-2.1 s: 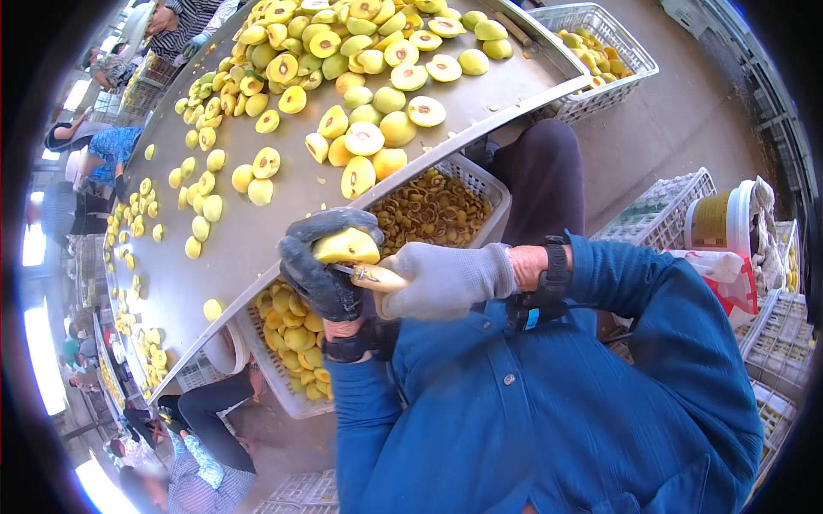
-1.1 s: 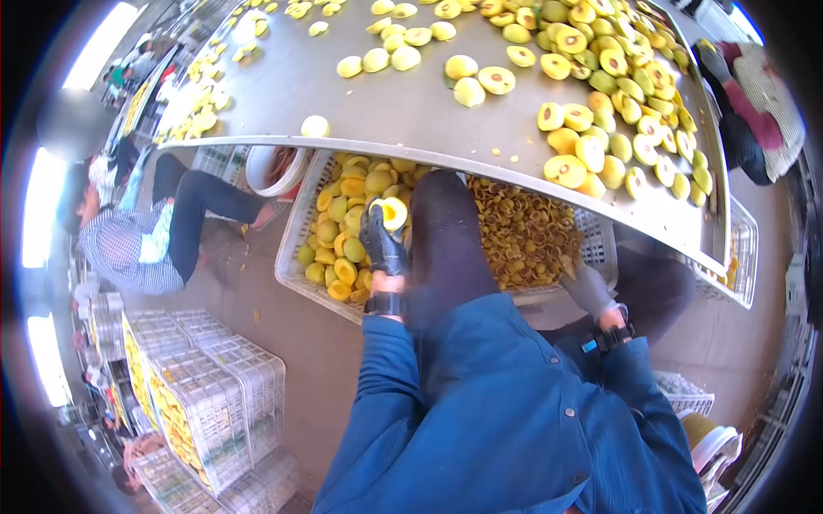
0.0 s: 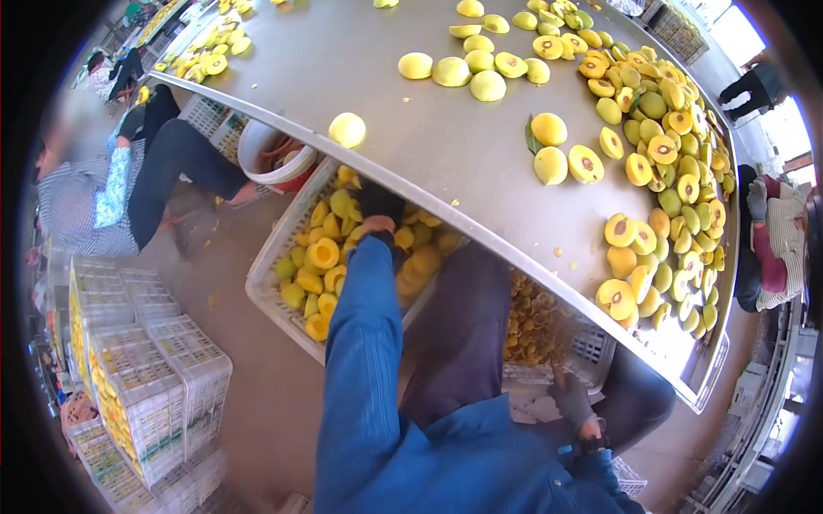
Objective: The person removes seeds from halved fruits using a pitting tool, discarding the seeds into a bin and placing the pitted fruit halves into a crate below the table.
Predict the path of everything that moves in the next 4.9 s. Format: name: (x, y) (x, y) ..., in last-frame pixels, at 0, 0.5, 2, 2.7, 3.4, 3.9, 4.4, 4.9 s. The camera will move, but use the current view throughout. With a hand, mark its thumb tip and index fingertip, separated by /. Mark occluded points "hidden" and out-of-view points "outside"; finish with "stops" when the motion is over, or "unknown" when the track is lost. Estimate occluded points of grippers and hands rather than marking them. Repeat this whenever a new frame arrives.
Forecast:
wooden-handled pitting tool: (558, 373) (553, 374) (654, 373) (637, 405) (628, 403) (630, 412) (671, 449) (640, 427)
yellow peach half: (615, 298) (615, 298) (630, 290) (642, 390) (650, 406) (625, 384) (638, 406) (637, 400)
left hand: (402, 187)/(391, 168) (409, 268)/(404, 245) (636, 302)/(635, 273) (659, 387)/(664, 352) (668, 427)/(660, 374) (644, 367)/(654, 353) (658, 404)/(663, 373) (639, 420)/(647, 385)
right hand: (551, 387)/(557, 385) (548, 384)/(554, 378) (645, 380)/(654, 366) (623, 420)/(639, 416) (613, 421)/(630, 416) (618, 437)/(620, 419) (661, 455)/(685, 436) (632, 434)/(651, 423)

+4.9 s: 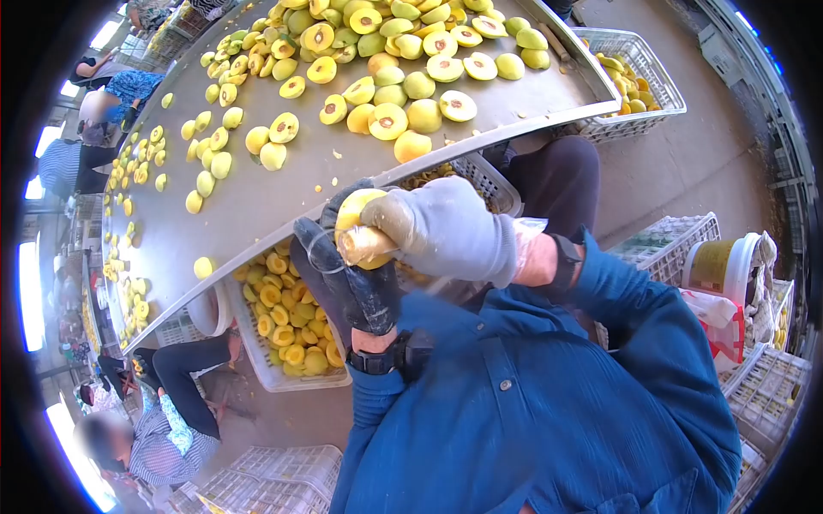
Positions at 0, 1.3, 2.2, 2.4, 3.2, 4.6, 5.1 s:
wooden-handled pitting tool: (364, 244) (396, 237) (397, 230) (397, 221) (390, 259) (441, 231) (412, 145)
yellow peach half: (361, 224) (357, 227) (373, 206) (371, 198) (377, 226) hidden hidden
yellow peach half: (333, 109) (333, 109) (333, 109) (333, 109) (333, 109) (331, 111) (367, 170)
left hand: (358, 240)/(342, 210) (285, 221)/(348, 185) (327, 181)/(359, 167) (325, 174)/(351, 159) (304, 226)/(357, 191) (346, 117)/(321, 99) (371, 178)/(359, 143)
right hand: (381, 252)/(372, 228) (407, 271)/(401, 257) (405, 258)/(412, 243) (408, 248)/(417, 234) (398, 282)/(406, 272) (442, 242)/(450, 230) (403, 169)/(415, 147)

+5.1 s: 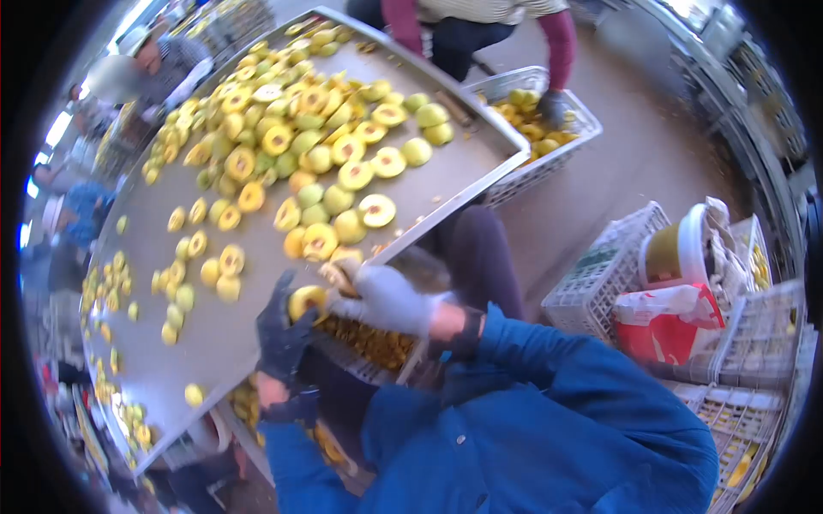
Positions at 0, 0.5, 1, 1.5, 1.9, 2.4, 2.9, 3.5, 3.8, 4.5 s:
wooden-handled pitting tool: (337, 276) (347, 355) (345, 358) (341, 354) (357, 367) (369, 342) (393, 310) (353, 259) (343, 326) (341, 349)
yellow peach half: (307, 305) (300, 373) (306, 373) (305, 350) (327, 365) (292, 353) hidden hidden hidden hidden
yellow peach half: (319, 242) (319, 242) (319, 242) (319, 242) (319, 242) (319, 242) (319, 242) (327, 284) (305, 329) (310, 345)
left hand: (313, 309)/(295, 279) (262, 383)/(277, 333) (260, 366)/(304, 338) (269, 348)/(301, 316) (293, 358)/(330, 342) (253, 360)/(278, 329) (286, 297)/(272, 284) (324, 287)/(301, 267) (273, 330)/(263, 298) (272, 357)/(263, 316)
right hand: (335, 301)/(340, 276) (351, 373)/(357, 353) (363, 374)/(364, 356) (345, 382)/(351, 384) (367, 381)/(373, 367) (377, 355)/(383, 352) (396, 322)/(404, 308) (340, 270)/(343, 269) (339, 344)/(350, 328) (354, 364)/(361, 345)

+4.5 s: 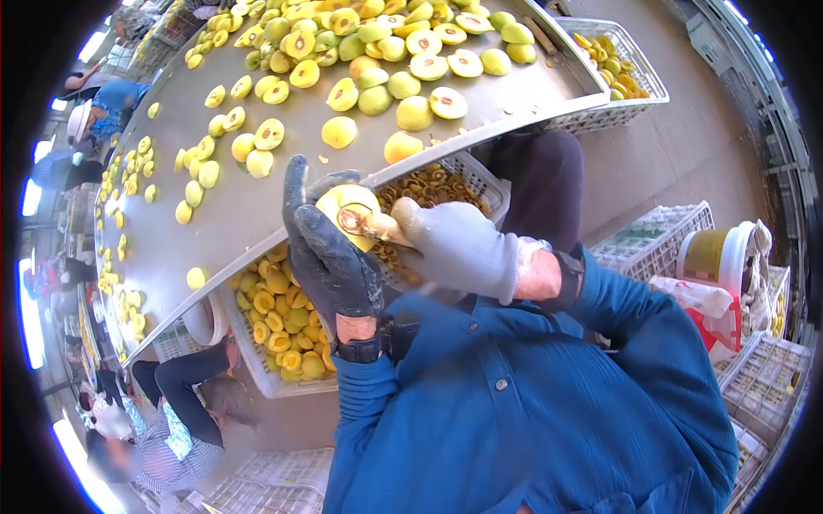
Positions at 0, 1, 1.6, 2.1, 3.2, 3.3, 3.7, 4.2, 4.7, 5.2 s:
wooden-handled pitting tool: (383, 227) (387, 254) (401, 231) (434, 235) (383, 210) (382, 213) (388, 225) (390, 242) (471, 191) (473, 184)
yellow peach half: (347, 217) (351, 220) (322, 209) hidden hidden hidden hidden hidden hidden hidden
yellow peach half: (339, 131) (339, 131) (339, 131) (339, 131) (350, 195) (352, 198) (354, 202) (338, 201) hidden hidden
left hand: (303, 210)/(302, 168) (308, 231)/(343, 173) (282, 219)/(312, 186) (308, 167)/(282, 148) (330, 208)/(343, 181) (317, 202)/(337, 174) (299, 180)/(350, 154) (280, 199)/(322, 153) (257, 225)/(243, 219) (420, 147)/(395, 127)
right hand: (394, 249)/(409, 228) (393, 289)/(394, 283) (405, 246)/(411, 231) (440, 245)/(449, 233) (397, 234)/(405, 214) (394, 231)/(405, 214) (397, 260)/(401, 275) (397, 269)/(398, 281) (466, 209)/(472, 201) (468, 196)/(470, 191)

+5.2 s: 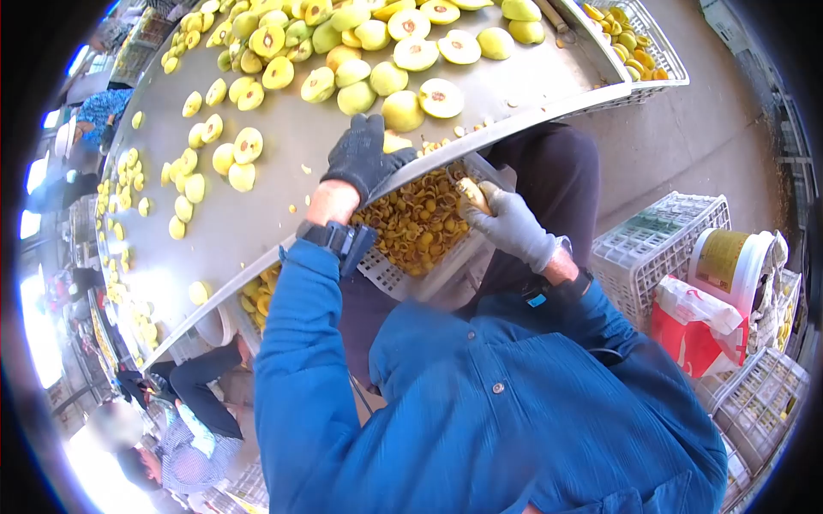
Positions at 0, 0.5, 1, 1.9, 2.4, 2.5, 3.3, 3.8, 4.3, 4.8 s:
wooden-handled pitting tool: (472, 195) (393, 232) (397, 219) (388, 276) (387, 293) (384, 296) (397, 274) (403, 296) (401, 294) (385, 227)
yellow peach half: (393, 143) (337, 219) (355, 264) (333, 285) (336, 292) (339, 289) (354, 283) (367, 293) (367, 279) (357, 248)
left hand: (410, 153)/(381, 129) (309, 204)/(335, 167) (328, 269)/(321, 217) (284, 300)/(311, 228) (278, 326)/(307, 234) (283, 321)/(311, 230) (307, 288)/(338, 224) (329, 309)/(365, 244) (311, 279)/(373, 234) (315, 244)/(342, 220)
right hand: (466, 211)/(469, 203) (400, 255)/(410, 234) (372, 255)/(383, 229) (399, 305)/(415, 283) (387, 328)/(404, 304) (390, 321)/(408, 301) (409, 298)/(418, 278) (416, 330)/(412, 310) (412, 330)/(419, 326) (378, 261)/(381, 236)

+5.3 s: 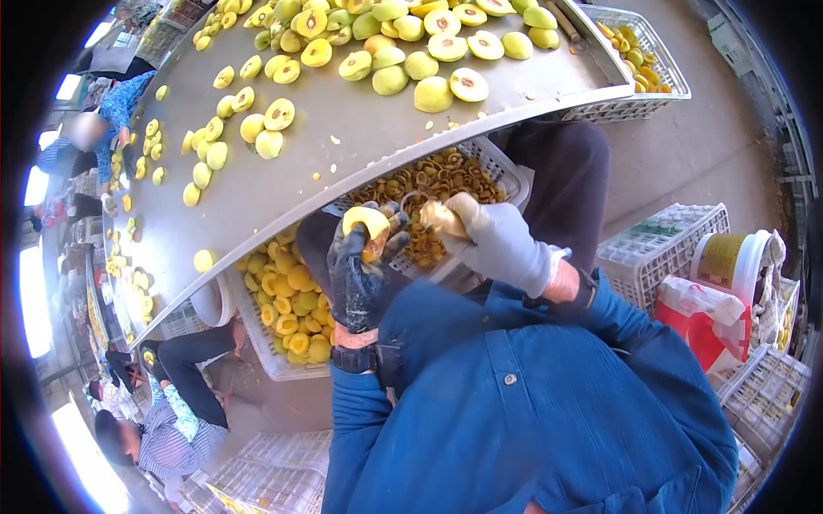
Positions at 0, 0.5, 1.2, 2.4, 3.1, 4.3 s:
wooden-handled pitting tool: (441, 217) (421, 228) (420, 225) (425, 204) (418, 192) (408, 229)
yellow peach half: (366, 230) (379, 232) (371, 226) (360, 223) (376, 226) (356, 248)
left hand: (354, 224)/(370, 205) (380, 232)/(383, 220) (362, 226)/(373, 215) (354, 213)/(346, 199) (370, 225)/(370, 214) (344, 242)/(335, 225)
right hand: (441, 233)/(454, 222) (435, 248)/(437, 228) (435, 239)/(437, 219) (447, 222)/(446, 206) (447, 202)/(448, 195) (433, 238)/(435, 225)

